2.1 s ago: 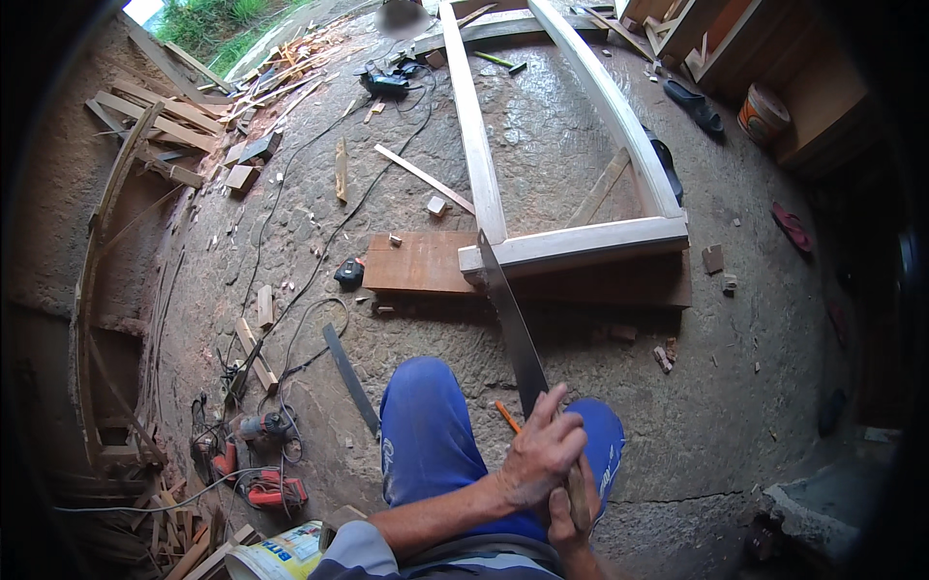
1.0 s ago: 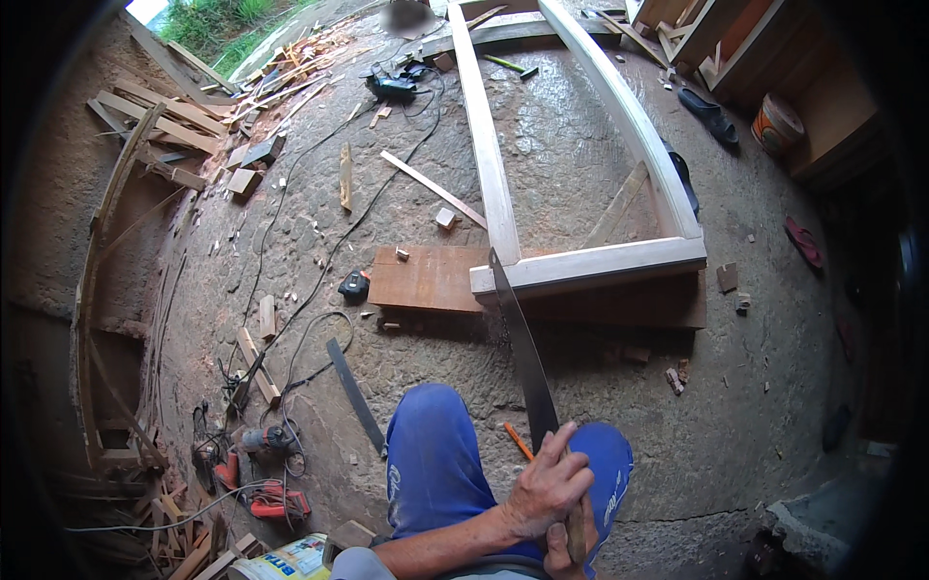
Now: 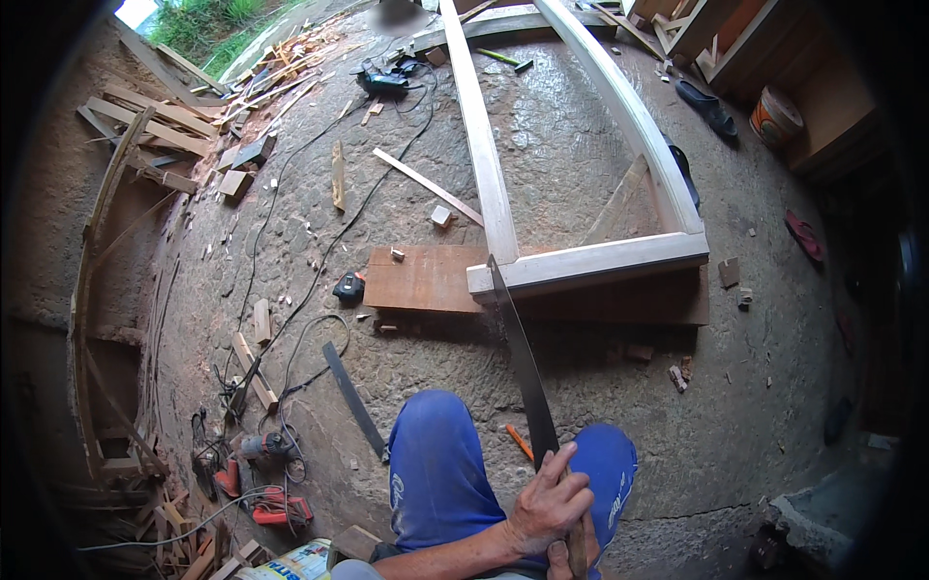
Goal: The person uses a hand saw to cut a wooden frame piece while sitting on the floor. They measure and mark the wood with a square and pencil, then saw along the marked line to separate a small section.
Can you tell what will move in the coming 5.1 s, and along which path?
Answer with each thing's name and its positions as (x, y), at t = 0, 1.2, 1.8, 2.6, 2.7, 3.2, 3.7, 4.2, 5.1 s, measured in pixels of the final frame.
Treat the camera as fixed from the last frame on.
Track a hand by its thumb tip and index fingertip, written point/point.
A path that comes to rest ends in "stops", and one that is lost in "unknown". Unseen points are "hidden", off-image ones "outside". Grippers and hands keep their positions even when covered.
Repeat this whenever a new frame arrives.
hand saw with wooden handle: (537, 412) (495, 243) (490, 239) (521, 362) (487, 244) (505, 259) (500, 249) (509, 246) (522, 342)
left hand: (571, 467)/(573, 467) (535, 306)/(535, 293) (527, 286)/(528, 271) (556, 405)/(559, 400) (531, 308)/(534, 293) (476, 274)/(474, 274) (481, 279)/(483, 271) (483, 284)/(481, 277) (471, 301)/(474, 279)
right hand: (544, 504)/(574, 460) (522, 334)/(535, 302) (516, 309)/(528, 280) (535, 448)/(559, 406) (519, 340)/(532, 307) (522, 336)/(534, 308) (520, 308)/(518, 307) (519, 309)/(517, 309) (534, 426)/(541, 394)

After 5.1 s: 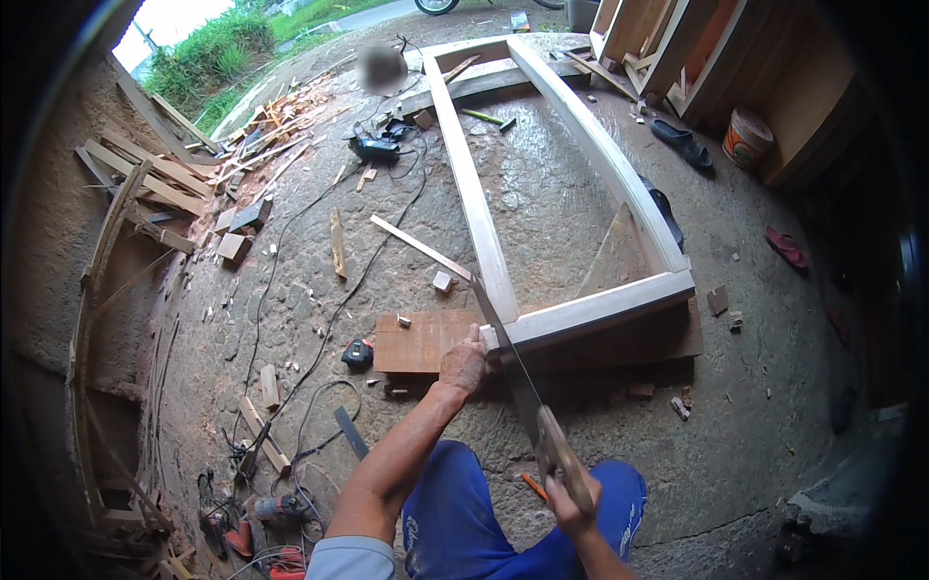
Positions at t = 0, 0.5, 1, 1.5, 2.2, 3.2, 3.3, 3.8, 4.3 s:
hand saw with wooden handle: (528, 394) (526, 417) (533, 440) (544, 455) (502, 315) (516, 357) (509, 329) (506, 323) (499, 316)
right hand: (549, 469)/(551, 439) (554, 502)/(559, 473) (558, 519)/(567, 483) (563, 531)/(571, 494) (523, 394)/(522, 389) (535, 444)/(538, 417) (527, 398)/(525, 383) (525, 386)/(522, 382) (523, 398)/(522, 392)

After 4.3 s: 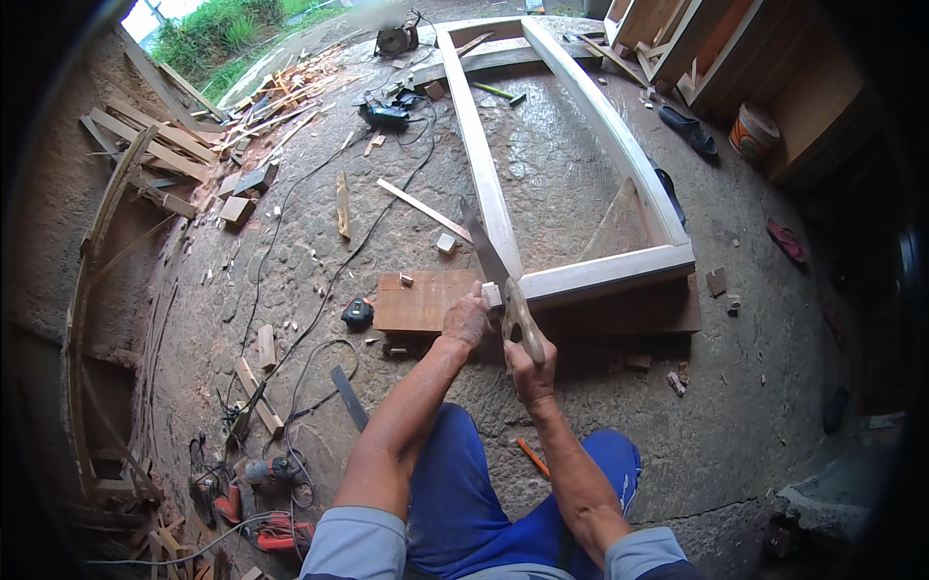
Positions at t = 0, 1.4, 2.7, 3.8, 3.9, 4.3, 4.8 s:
hand saw with wooden handle: (501, 280) (526, 409) (507, 304) (513, 367) (536, 429) (511, 347) (504, 337)
left hand: (483, 310)/(483, 295) (473, 329)/(471, 306) (482, 314)/(483, 299) (474, 304)/(473, 296) stops
right hand: (521, 361)/(520, 356) (550, 490)/(556, 455) (524, 378)/(524, 364) (534, 453)/(539, 425) (549, 512)/(559, 478) (528, 429)/(531, 409) (524, 421)/(526, 411)

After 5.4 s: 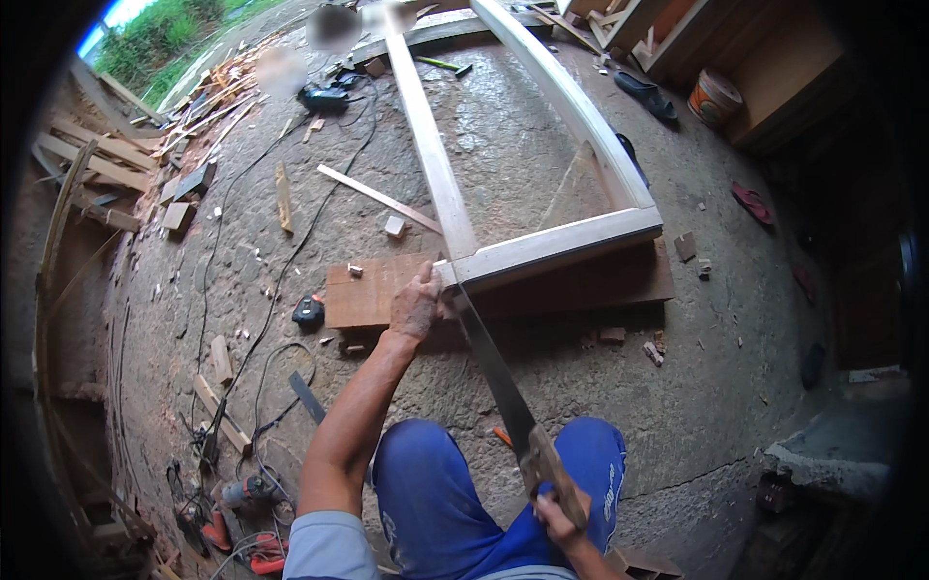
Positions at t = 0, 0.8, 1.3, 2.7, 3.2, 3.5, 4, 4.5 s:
hand saw with wooden handle: (508, 397) (474, 260) (482, 275) (737, 319) (516, 165) (535, 207) (727, 274) (443, 29)
left hand: (436, 289)/(436, 273) (451, 283)/(450, 269) (467, 285)/(464, 269) (426, 432)/(394, 407) (406, 433)/(390, 415) (483, 356)/(481, 358) (244, 494)/(263, 507) (165, 349)/(184, 366)
right hand: (537, 489)/(541, 455) (497, 339)/(498, 346) (510, 357)/(513, 374) (654, 447)/(646, 421) (574, 354)/(550, 327) (573, 354)/(558, 337) (743, 391)/(719, 378) (443, 77)/(444, 89)

